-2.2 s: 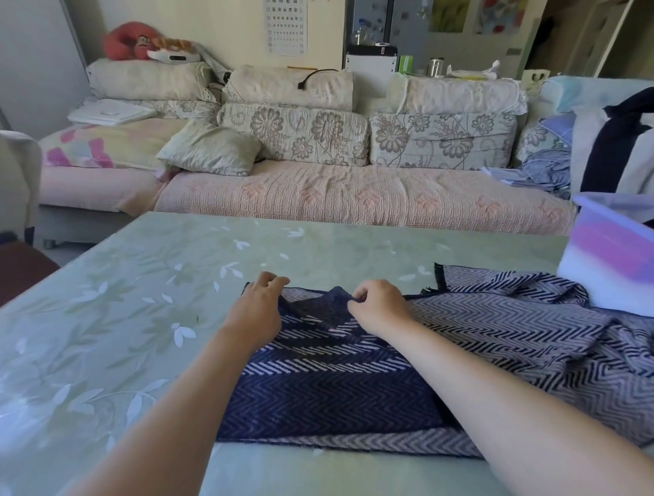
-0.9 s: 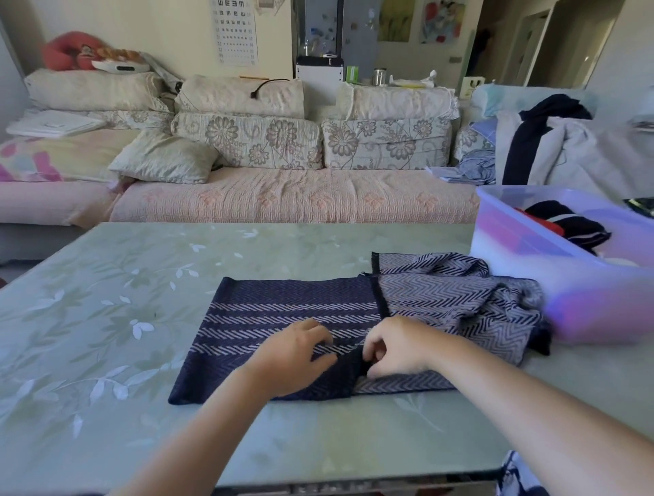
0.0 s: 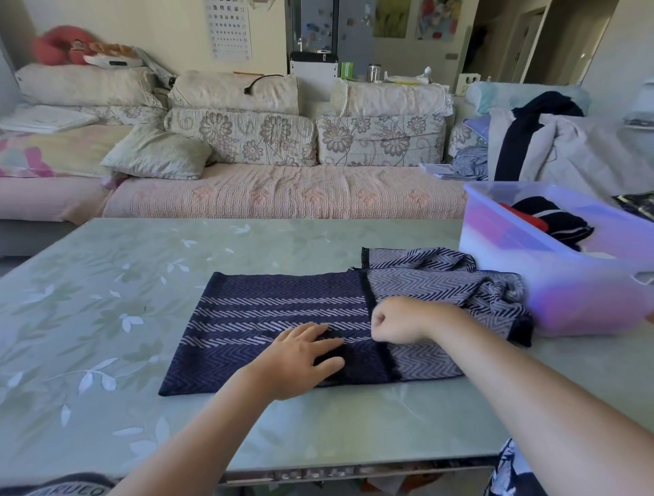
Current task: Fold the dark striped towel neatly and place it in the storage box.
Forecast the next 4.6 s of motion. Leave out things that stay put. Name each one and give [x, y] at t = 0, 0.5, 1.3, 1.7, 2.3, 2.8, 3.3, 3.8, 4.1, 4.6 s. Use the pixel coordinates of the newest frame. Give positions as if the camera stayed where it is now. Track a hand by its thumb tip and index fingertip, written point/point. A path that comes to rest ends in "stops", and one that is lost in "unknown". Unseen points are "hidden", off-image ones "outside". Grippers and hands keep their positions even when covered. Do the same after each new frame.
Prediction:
dark striped towel: [353, 317] [356, 319] [339, 324] [342, 316] [293, 317] [265, 308] [232, 321] [277, 323] [315, 315] [326, 324]
left hand: [342, 359]/[343, 334] [326, 325]/[330, 307] [296, 330]/[286, 301] [279, 334]/[262, 302] [160, 335]/[155, 299] [86, 334]/[94, 321] [59, 344]/[56, 342] [151, 300]/[152, 303] [232, 296]/[226, 299] [257, 316]/[265, 312]
right hand: [380, 335]/[388, 337] [364, 278]/[378, 290] [329, 307]/[330, 288] [316, 330]/[319, 300] [215, 331]/[232, 302] [147, 290]/[129, 282] [126, 280]/[112, 290] [217, 251]/[208, 257] [281, 254]/[272, 257] [292, 277]/[280, 273]

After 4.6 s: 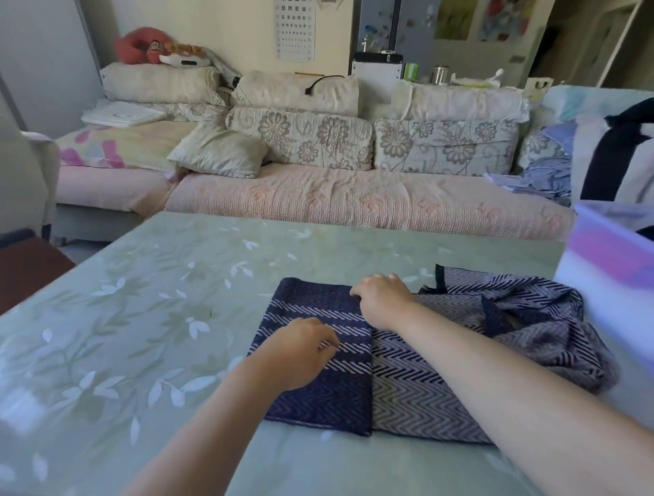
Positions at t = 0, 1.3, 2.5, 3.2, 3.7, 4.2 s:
dark striped towel: [409, 358] [345, 337] [336, 336] [351, 337] [357, 339] [369, 340]
left hand: [336, 342]/[341, 337] [224, 351]/[222, 311] [434, 405]/[449, 403] [466, 400]/[447, 344] [480, 407]/[454, 349] [496, 413]/[481, 363]
right hand: [366, 296]/[350, 289] [231, 338]/[250, 308] [434, 312]/[435, 291] [469, 327]/[472, 316] [527, 393]/[528, 397] [474, 323]/[465, 299]

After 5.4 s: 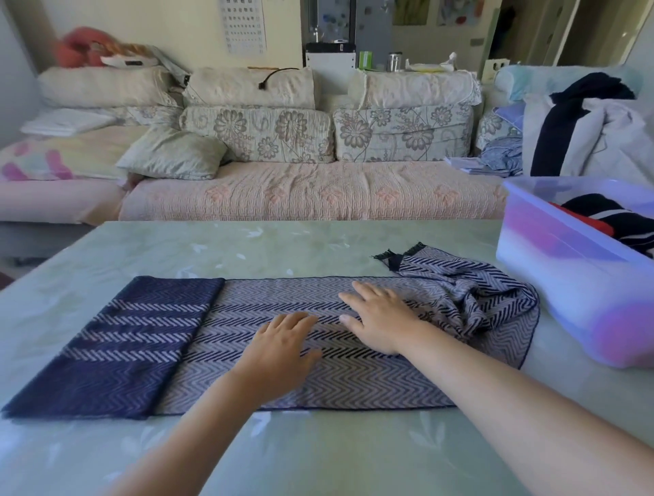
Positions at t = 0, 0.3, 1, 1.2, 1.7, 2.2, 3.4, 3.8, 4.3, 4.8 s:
dark striped towel: [291, 322] [311, 328] [236, 342] [239, 344] [225, 352] [223, 343] [364, 339] [363, 331] [366, 344] [362, 347]
left hand: [326, 347]/[318, 310] [223, 345]/[214, 330] [160, 353]/[146, 362] [163, 340]/[157, 342] [55, 361]/[68, 355] [55, 348]/[54, 355] [285, 377]/[285, 326] [261, 389]/[271, 352] [213, 378]/[241, 357] [243, 348]/[259, 351]
right hand: [341, 314]/[340, 288] [245, 319]/[244, 298] [213, 274]/[221, 284] [202, 279]/[211, 266] [146, 285]/[127, 282] [148, 268]/[141, 279] [332, 305]/[314, 300] [342, 362]/[313, 337] [326, 325]/[324, 330] [338, 300]/[335, 309]

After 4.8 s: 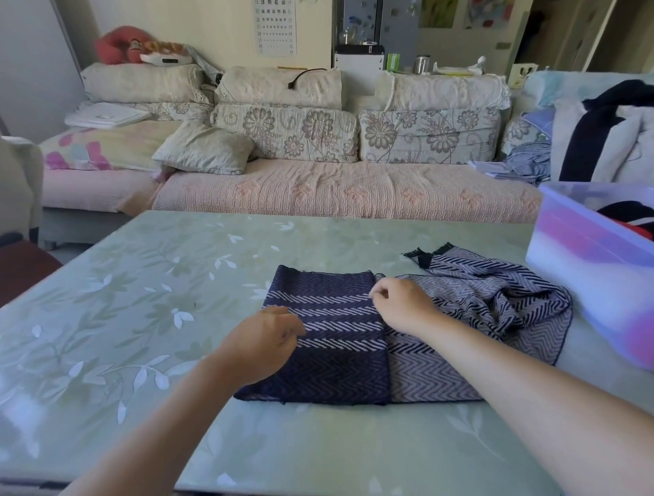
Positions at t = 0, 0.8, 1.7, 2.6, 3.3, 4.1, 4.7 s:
dark striped towel: [399, 337] [400, 340] [388, 325] [315, 321] [281, 322] [316, 321] [338, 325]
left hand: [292, 330]/[305, 334] [309, 299]/[293, 274] [383, 333]/[373, 303] [245, 341]/[243, 305] [396, 317]/[406, 304] [484, 333]/[481, 336] [454, 308]/[453, 303]
right hand: [378, 292]/[373, 300] [377, 271]/[386, 281] [392, 315]/[390, 292] [250, 344]/[261, 314] [481, 292]/[468, 289] [548, 294]/[538, 300] [524, 294]/[502, 278]

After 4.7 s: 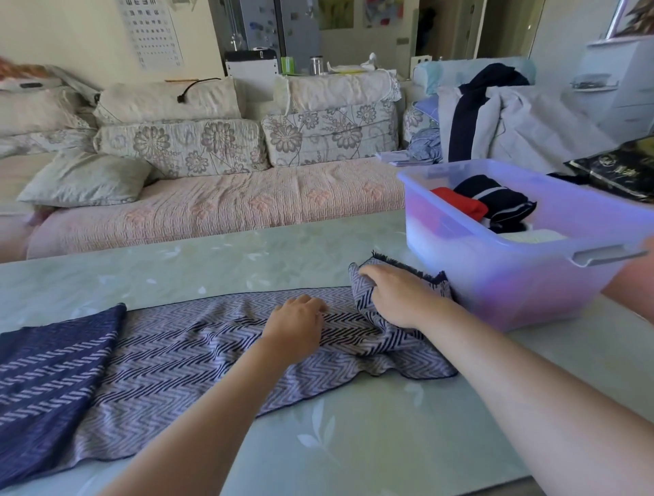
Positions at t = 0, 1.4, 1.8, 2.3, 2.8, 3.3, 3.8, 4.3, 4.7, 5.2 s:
dark striped towel: [220, 353] [234, 349] [242, 349] [242, 349] [191, 360] [191, 363] [169, 375] [150, 393] [148, 375] [225, 357]
left hand: [320, 312]/[325, 306] [333, 337]/[323, 308] [220, 347]/[227, 322] [120, 398]/[98, 360] [17, 435]/[23, 391] outside outside outside outside [71, 301]/[82, 293]
right hand: [378, 286]/[361, 272] [348, 321]/[341, 294] [247, 343]/[252, 316] [90, 377]/[93, 345] [84, 378]/[65, 372] [57, 442]/[34, 438] [17, 392]/[11, 402] [2, 351]/outside [42, 309]/[30, 322] [174, 248]/[168, 255]

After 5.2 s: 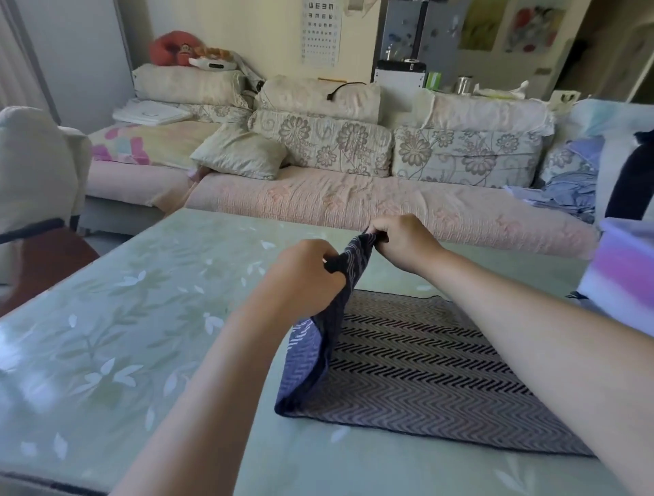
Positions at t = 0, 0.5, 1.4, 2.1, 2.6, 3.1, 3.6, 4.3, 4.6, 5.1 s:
dark striped towel: [409, 358] [469, 372] [468, 363] [390, 360] [388, 362] [388, 362] [439, 361] [383, 356] [328, 355] [310, 354]
left hand: [335, 268]/[338, 263] [394, 365]/[388, 333] [409, 372]/[390, 332] [308, 336]/[280, 307] [375, 352]/[361, 318] [519, 379]/[516, 359] [577, 369]/[610, 364] [469, 296]/[468, 300] [359, 295]/[366, 297] [355, 340]/[346, 314]
right hand: [379, 240]/[371, 245] [455, 344]/[438, 330] [420, 368]/[418, 332] [324, 361]/[316, 333] [396, 361]/[391, 335] [573, 365]/[555, 351] [610, 400]/[624, 408] [519, 353]/[535, 359] [391, 342]/[385, 333] [399, 361]/[401, 329]

